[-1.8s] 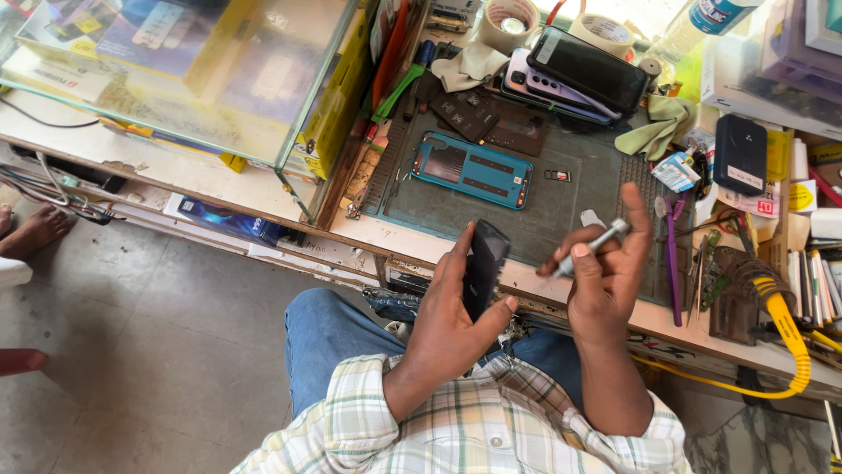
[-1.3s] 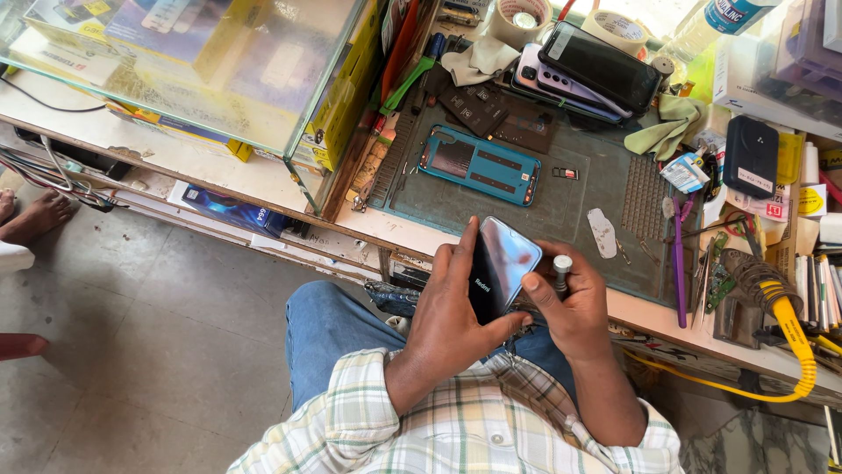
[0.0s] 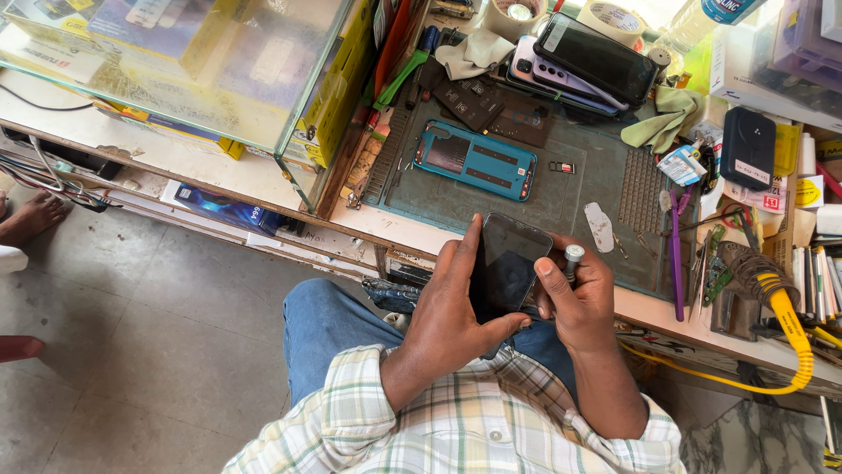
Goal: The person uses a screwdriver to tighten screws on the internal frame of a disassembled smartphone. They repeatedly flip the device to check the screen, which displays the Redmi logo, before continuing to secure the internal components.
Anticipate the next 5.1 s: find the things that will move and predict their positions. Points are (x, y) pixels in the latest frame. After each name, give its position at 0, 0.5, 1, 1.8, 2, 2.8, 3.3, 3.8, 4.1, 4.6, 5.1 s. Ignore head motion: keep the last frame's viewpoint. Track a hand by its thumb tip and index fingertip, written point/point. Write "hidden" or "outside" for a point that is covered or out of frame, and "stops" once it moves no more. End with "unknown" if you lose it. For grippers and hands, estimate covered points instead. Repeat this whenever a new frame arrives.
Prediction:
black Redmi smartphone without back cover: (505, 278) (505, 277) (505, 277) (504, 277) (504, 278) (503, 280) (485, 297) (481, 332) (497, 350) stops
silver precision screwdriver: (572, 265) (572, 263) (572, 263) (571, 264) (571, 264) (570, 267) (646, 257) (624, 236) (641, 249) stops
left hand: (526, 324)/(469, 212) (525, 321)/(468, 212) (525, 323)/(467, 211) (523, 322)/(468, 214) (523, 321)/(467, 213) (524, 325)/(466, 214) (508, 322)/(465, 227) (505, 368)/(471, 275) (516, 388)/(483, 293) (510, 392)/(485, 296) (507, 392)/(487, 294)
right hand: (544, 262)/(535, 239) (545, 261)/(535, 240) (544, 261)/(535, 240) (543, 262)/(533, 243) (543, 261)/(533, 242) (541, 263)/(531, 243) (648, 271)/(610, 272) (609, 236)/(600, 239) (618, 245)/(602, 255) stops

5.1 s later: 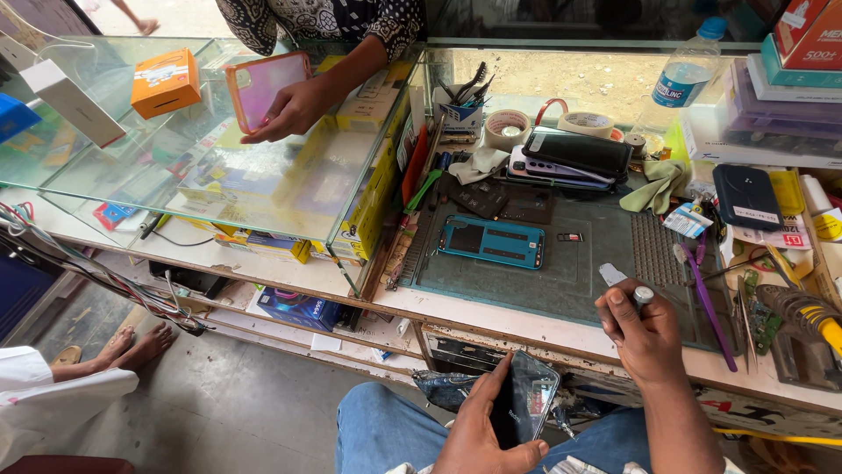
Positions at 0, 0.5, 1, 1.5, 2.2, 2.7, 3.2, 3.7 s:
black Redmi smartphone without back cover: (524, 411) (521, 393) (518, 392) (515, 401) stops
silver precision screwdriver: (639, 300) (643, 278) (640, 284) (634, 298) stops
left hand: (537, 444)/(509, 356) (539, 429)/(501, 332) (536, 427)/(498, 329) (531, 434)/(495, 339) (531, 440)/(494, 345) stops
right hand: (614, 296)/(603, 306) (619, 278)/(614, 283) (614, 279)/(605, 292) (610, 292)/(601, 306) stops

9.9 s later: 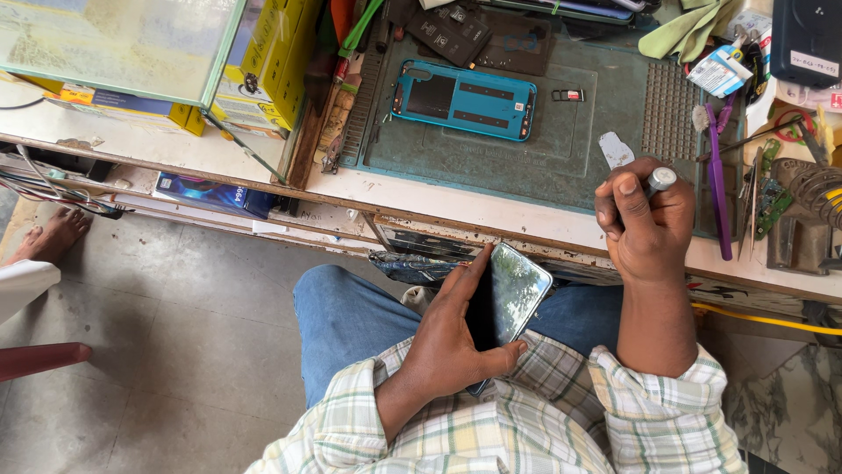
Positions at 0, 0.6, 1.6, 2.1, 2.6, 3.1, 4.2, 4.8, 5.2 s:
black Redmi smartphone without back cover: (503, 311) (503, 311) (505, 311) (504, 311) (504, 310) (460, 310) (475, 326) (475, 332) (473, 334)
silver precision screwdriver: (655, 183) (655, 182) (656, 182) (657, 183) (656, 183) (664, 184) (561, 254) (538, 272) (531, 282)
left hand: (519, 350)/(483, 243) (519, 351)/(484, 241) (519, 350)/(484, 242) (520, 351)/(484, 242) (517, 351)/(486, 243) (431, 303)/(497, 268) (435, 276)/(518, 293) (441, 281)/(518, 323) (442, 282)/(517, 323)
right hand: (628, 179)/(611, 196) (628, 179)/(610, 198) (626, 181)/(609, 201) (627, 182)/(610, 201) (628, 181)/(611, 200) (644, 178)/(619, 198) (538, 270)/(591, 209) (513, 286)/(563, 233) (515, 299)/(546, 255)

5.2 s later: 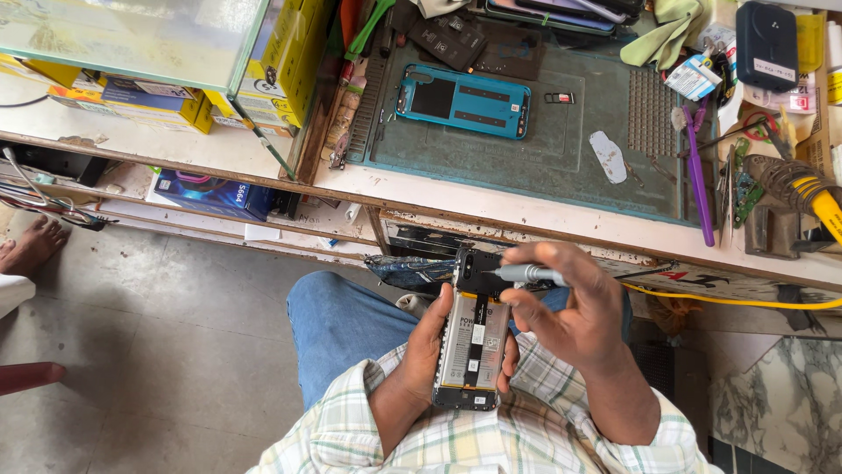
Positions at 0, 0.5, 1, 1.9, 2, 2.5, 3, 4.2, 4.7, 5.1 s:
black Redmi smartphone without back cover: (472, 330) (474, 330) (477, 331) (477, 332) (477, 331) (477, 330) (475, 328) (484, 305) (466, 305) (473, 292)
silver precision screwdriver: (529, 274) (534, 266) (537, 267) (537, 265) (537, 263) (540, 258) (541, 261) (549, 76) (615, 156) (525, 299)
left hand: (440, 281)/(514, 319) (443, 279)/(520, 312) (446, 284)/(520, 310) (448, 282)/(519, 311) (450, 281)/(521, 313) (449, 279)/(520, 313) (446, 277)/(518, 310) (515, 334)/(464, 244) (506, 323)/(447, 244) (472, 291)/(443, 233)
right hand: (513, 292)/(544, 246) (531, 284)/(560, 227) (533, 276)/(561, 221) (546, 271)/(560, 224) (542, 272)/(563, 223) (536, 270)/(566, 213) (536, 273)/(580, 212) (540, 67)/(546, 61) (603, 152)/(589, 158) (494, 307)/(497, 308)

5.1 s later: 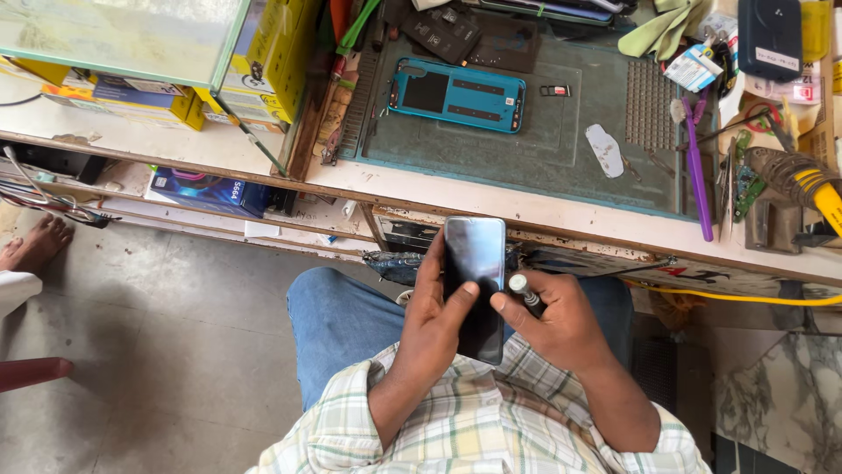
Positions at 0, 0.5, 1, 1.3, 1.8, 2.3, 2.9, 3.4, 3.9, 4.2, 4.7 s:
black Redmi smartphone without back cover: (475, 288) (483, 288) (490, 290) (493, 292) stops
silver precision screwdriver: (528, 295) (543, 296) (548, 302) stops
left hand: (474, 287)/(445, 228) (511, 327)/(452, 225) (512, 335)/(459, 225) (516, 336)/(461, 226) (514, 339)/(466, 227) (514, 343)/(469, 230) stops
right hand: (496, 303)/(499, 305) (521, 297)/(518, 316) (523, 307)/(525, 323) (524, 311)/(529, 325) (526, 318)/(527, 322) stops

